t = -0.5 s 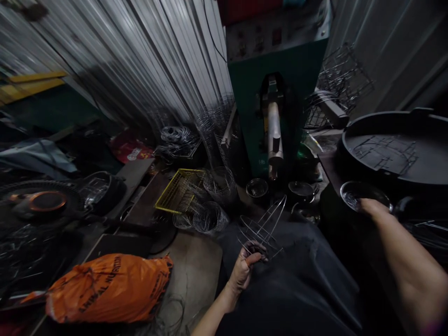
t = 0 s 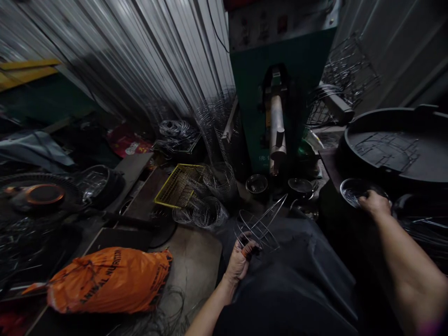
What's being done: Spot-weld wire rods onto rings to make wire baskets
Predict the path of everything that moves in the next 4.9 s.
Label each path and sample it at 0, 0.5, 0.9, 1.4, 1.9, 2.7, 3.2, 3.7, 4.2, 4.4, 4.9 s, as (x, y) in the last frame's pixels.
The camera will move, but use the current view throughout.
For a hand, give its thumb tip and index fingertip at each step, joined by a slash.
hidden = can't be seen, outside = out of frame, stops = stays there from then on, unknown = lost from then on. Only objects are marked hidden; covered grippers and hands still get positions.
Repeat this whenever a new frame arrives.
round wire basket with long handle: (258, 231) (254, 232) (256, 234) (258, 240) (260, 240) (260, 239) (261, 230) (259, 215) (259, 198) stops
left hand: (253, 244)/(250, 236) (250, 242)/(247, 238) (253, 243)/(249, 237) (256, 253)/(251, 250) (257, 254)/(253, 251) (258, 246)/(254, 241) (259, 235)/(256, 231) (260, 220)/(257, 217) (262, 200)/(258, 199) stops

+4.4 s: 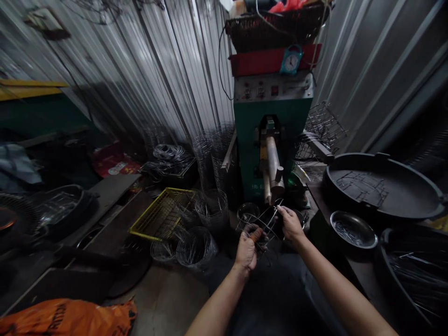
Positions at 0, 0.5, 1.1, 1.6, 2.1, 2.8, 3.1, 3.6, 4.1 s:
round wire basket with long handle: (256, 228) (258, 230) (263, 241) (270, 275) (260, 284) (254, 289) (256, 291) (256, 294) (254, 305)
left hand: (261, 229)/(257, 228) (262, 230)/(256, 229) (257, 234)/(256, 233) outside/(273, 303) (237, 286)/(244, 285) (232, 288)/(240, 286) (227, 290)/(238, 292) (231, 293)/(240, 293) (221, 293)/(240, 297)
right hand: (277, 206)/(277, 211) (276, 241)/(271, 240) (276, 253)/(270, 255) (279, 261)/(271, 265) outside (284, 322)/(279, 296) (284, 319)/(280, 313) (286, 317)/(281, 310) (287, 334)/(281, 324)

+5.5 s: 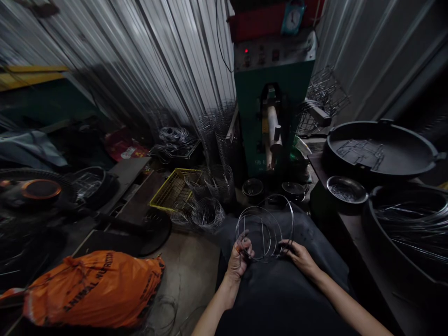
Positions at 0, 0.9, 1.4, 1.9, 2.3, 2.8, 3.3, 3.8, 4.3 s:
round wire basket with long handle: (262, 231) (257, 230) (254, 229) (258, 229) (259, 228) (262, 224) (263, 201) (266, 201) (269, 189)
left hand: (248, 244)/(247, 231) (237, 230)/(247, 232) (239, 234)/(246, 232) (244, 232)/(250, 233) (245, 233)/(250, 233) (241, 221)/(252, 228) (244, 207)/(245, 207) (241, 208)/(242, 207) (261, 192)/(260, 195)
right hand: (283, 250)/(279, 244) (281, 236)/(278, 233) (279, 235)/(276, 231) (283, 229)/(280, 225) (283, 229)/(280, 224) (285, 217)/(282, 214) (285, 200)/(283, 204) (288, 193)/(286, 197) (288, 180)/(286, 183)

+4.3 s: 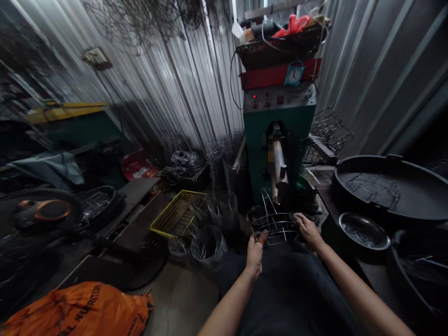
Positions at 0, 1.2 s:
left hand: (265, 231)/(265, 233) (271, 217)/(270, 218)
right hand: (295, 217)/(292, 219) (294, 207)/(291, 209)

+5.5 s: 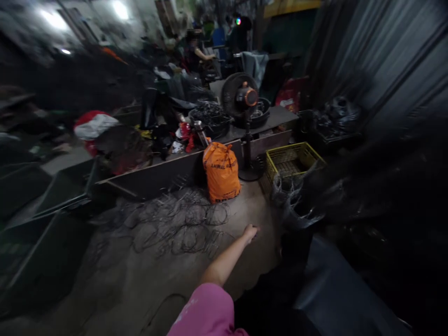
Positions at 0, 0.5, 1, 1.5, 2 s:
round wire basket frame: hidden (307, 208) (320, 202) outside outside
left hand: (261, 226)/(259, 225) (312, 226)/(312, 223) (318, 191)/(315, 187) (395, 278)/(393, 272) (431, 330)/(417, 300)

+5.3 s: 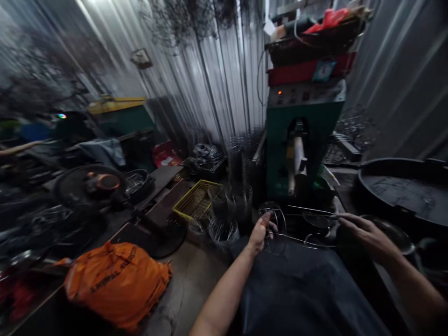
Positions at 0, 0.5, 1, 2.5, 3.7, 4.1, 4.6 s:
round wire basket frame: (273, 228) (277, 229) (277, 229) (281, 208) stops
U-shaped wire rod: (308, 226) (301, 233) (306, 231) (302, 212) (302, 205) stops
left hand: (268, 213)/(274, 214) (277, 213)/(280, 213) (283, 227)/(278, 216) (290, 210)/(283, 200) (290, 204)/(283, 196) stops

